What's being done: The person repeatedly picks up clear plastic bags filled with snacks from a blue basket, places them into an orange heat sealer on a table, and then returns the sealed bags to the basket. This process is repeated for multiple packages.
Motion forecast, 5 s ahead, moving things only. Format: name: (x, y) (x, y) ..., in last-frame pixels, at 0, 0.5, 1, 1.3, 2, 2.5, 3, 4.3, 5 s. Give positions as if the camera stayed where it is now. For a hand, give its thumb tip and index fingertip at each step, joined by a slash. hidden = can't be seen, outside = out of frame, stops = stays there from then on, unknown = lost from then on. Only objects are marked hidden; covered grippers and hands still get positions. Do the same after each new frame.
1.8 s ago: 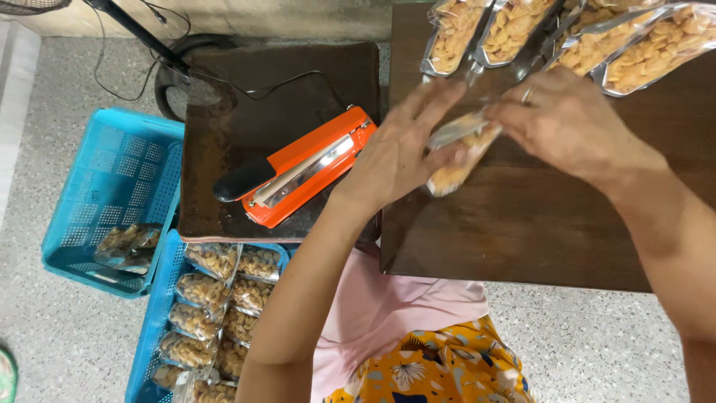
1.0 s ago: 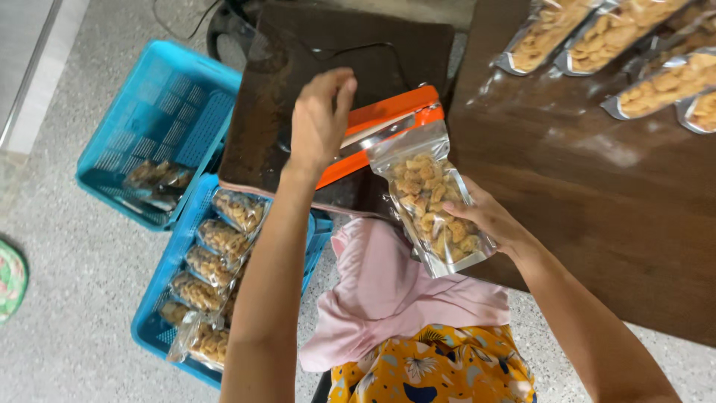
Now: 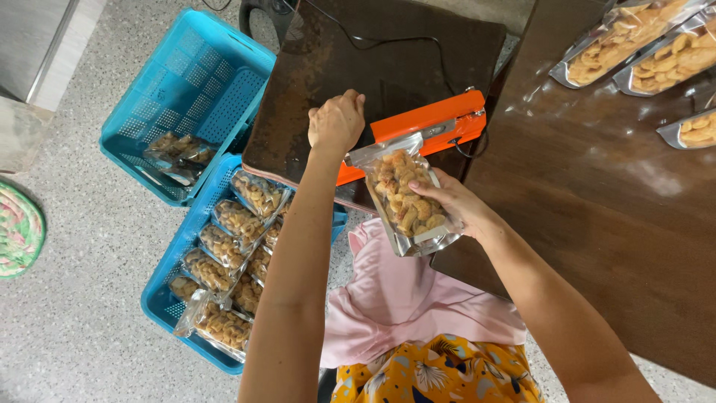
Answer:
clear snack bag: (405, 198) (406, 198) (409, 200) (411, 199) (409, 197) (406, 197) (383, 238) (224, 283) (240, 293)
left hand: (361, 97)/(354, 104) (361, 97)/(357, 101) (366, 91)/(365, 95) (373, 94)/(369, 94) (379, 94)/(368, 100) (368, 95)/(359, 103) (349, 215)/(317, 192) (249, 283)/(217, 287) (246, 207)/(233, 201)
right hand: (413, 183)/(406, 174) (414, 186)/(411, 177) (419, 188)/(412, 178) (420, 187)/(415, 178) (418, 186)/(412, 177) (416, 184)/(412, 177) (388, 238)/(392, 210) (422, 220)/(418, 206) (704, 15)/outside

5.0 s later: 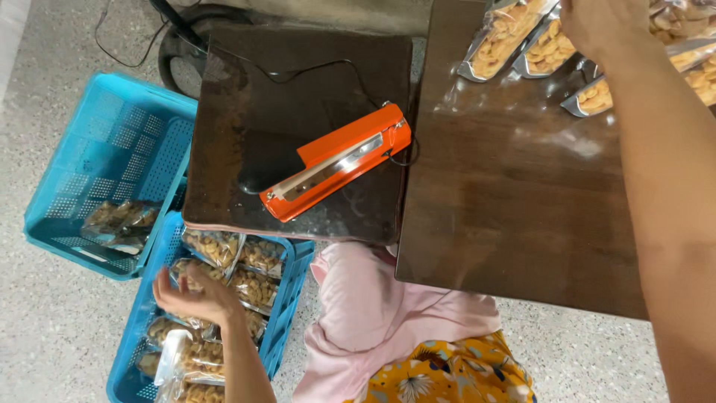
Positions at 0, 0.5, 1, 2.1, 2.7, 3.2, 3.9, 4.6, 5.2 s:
orange heat sealer: (332, 163) (332, 163) (332, 163) (342, 154) (346, 153) (350, 152) (350, 151) (350, 153) (337, 156)
clear snack bag: (501, 39) (479, 96) (434, 202) (356, 217) (354, 220) (357, 220) (357, 219) (357, 221) (342, 257)
left hand: (188, 269)/(171, 267) (480, 126)/(488, 51) (397, 157)/(404, 162) (286, 125)/(281, 135) (289, 127)/(288, 133) (297, 124)/(297, 132) (295, 125)/(295, 137) (295, 126)/(293, 137) (277, 234)/(251, 215)
right hand: (569, 4)/(580, 4) (523, 69)/(514, 56) (471, 224)/(441, 175) (360, 204)/(354, 206) (356, 207)/(347, 203) (360, 209)/(352, 203) (361, 210)/(352, 204) (360, 211)/(353, 203) (347, 264)/(340, 237)

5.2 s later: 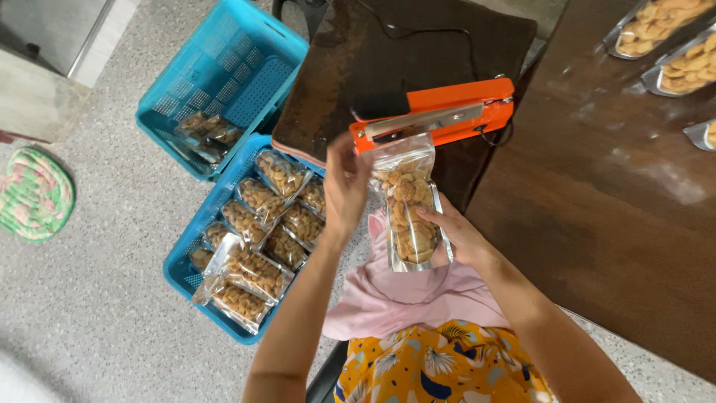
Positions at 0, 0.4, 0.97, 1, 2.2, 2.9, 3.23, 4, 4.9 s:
orange heat sealer: (432, 115) (432, 115) (432, 115) (432, 115) (432, 115) (432, 115) (437, 113) (450, 112) (456, 114)
clear snack bag: (409, 207) (334, 211) (257, 242) (258, 241) (272, 236) stops
clear snack bag: (654, 25) hidden hidden hidden (658, 4) (562, 174) (492, 196) (447, 166) (447, 169)
left hand: (371, 159)/(353, 135) (343, 234)/(314, 215) (281, 242)/(247, 245) (283, 242)/(248, 245) (403, 87)/(397, 59) (524, 109)/(529, 120) (436, 54)/(426, 53) (425, 68)/(408, 75) (427, 73)/(419, 80)
right hand: (419, 210)/(415, 188) (351, 202)/(350, 199) (411, 193)/(405, 184) (420, 189)/(413, 179) outside (577, 186)/(564, 141) (511, 192)/(493, 174) (461, 157)/(451, 148) (461, 161)/(449, 155)

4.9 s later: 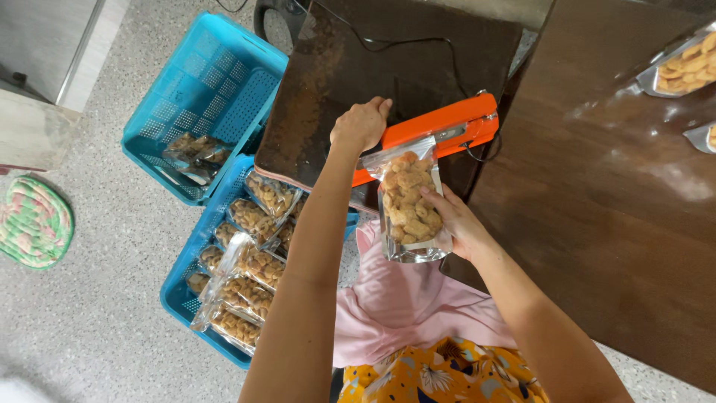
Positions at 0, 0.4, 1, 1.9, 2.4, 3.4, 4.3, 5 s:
orange heat sealer: (423, 134) (423, 133) (423, 132) (405, 142) stops
clear snack bag: (409, 201) (409, 200) (410, 200) (397, 223) (316, 252) (263, 237) (274, 238) (274, 238)
clear snack bag: (685, 65) (685, 65) (685, 65) (685, 65) (685, 65) (685, 65) (602, 121) (486, 229)
left hand: (386, 100)/(381, 104) (386, 98)/(381, 100) (384, 98)/(380, 97) (333, 140)/(332, 121) (334, 266)/(286, 247) (284, 232)/(253, 237) (566, 168)/(589, 105) (470, 155)/(462, 160)
right hand: (425, 190)/(415, 182) (426, 188)/(416, 181) (426, 189)/(417, 182) (410, 224)/(407, 206) (330, 248)/(330, 238) (629, 129)/(634, 106) (694, 116)/(680, 90) (507, 257)/(492, 214)

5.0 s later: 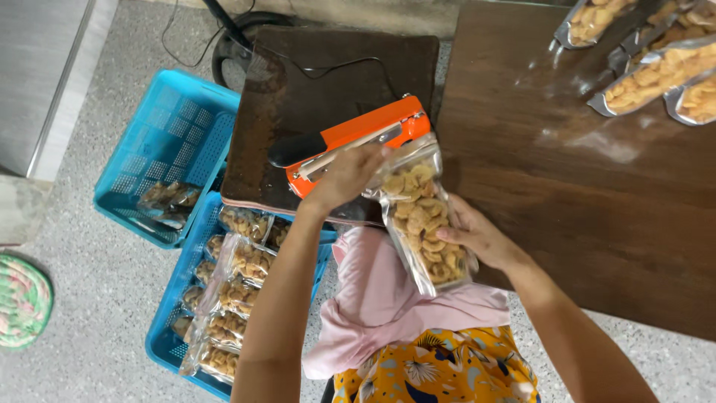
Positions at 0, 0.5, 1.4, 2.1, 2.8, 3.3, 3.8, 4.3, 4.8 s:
orange heat sealer: (356, 141) (366, 139) (370, 139) (372, 141) (371, 141) (372, 138) (356, 147) stops
clear snack bag: (423, 215) (381, 198) (369, 198) (370, 198) (371, 199) (371, 196) (359, 233) (283, 258) (271, 231)
left hand: (388, 151)/(386, 156) (322, 103)/(314, 109) (323, 114)/(320, 127) (329, 119)/(332, 120) (328, 118)/(330, 120) (332, 108)/(330, 113) (295, 204)/(264, 183) (282, 265)/(261, 272) (283, 230)/(252, 239)
right hand: (438, 235)/(426, 201) (388, 188)/(383, 188) (372, 179)/(369, 182) (373, 179)/(368, 182) (375, 179)/(371, 182) (377, 179)/(372, 180) (364, 237)/(366, 213) (313, 252)/(316, 242) (500, 189)/(492, 183)

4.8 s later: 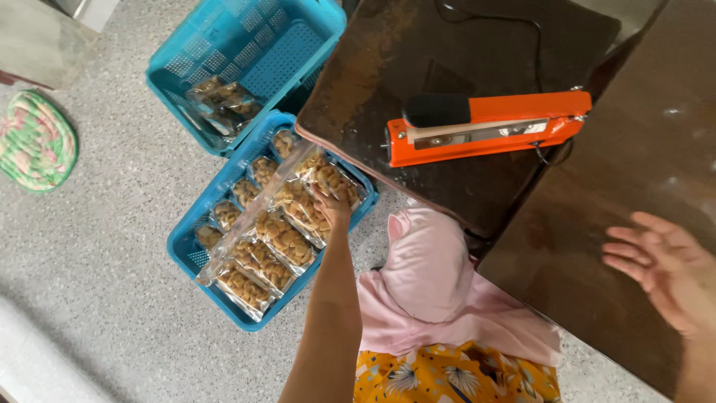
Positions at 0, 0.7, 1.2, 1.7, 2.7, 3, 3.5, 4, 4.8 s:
orange heat sealer: (487, 127) (487, 127) (487, 127) (487, 127) (512, 124) (510, 122) stops
clear snack bag: outside outside outside (590, 299) (490, 196) stops
left hand: (345, 184)/(308, 183) (350, 190)/(325, 176) (611, 255)/(621, 207) (605, 258)/(616, 240) (474, 59)/(458, 67) (471, 66)/(455, 76) (466, 71)/(453, 79) (464, 77)/(454, 82) (464, 79)/(455, 85)
right hand: (653, 239)/(638, 226) outside outside (666, 304)/outside (519, 187)/(500, 177) (518, 182)/(501, 173) (519, 185)/(500, 174) stops

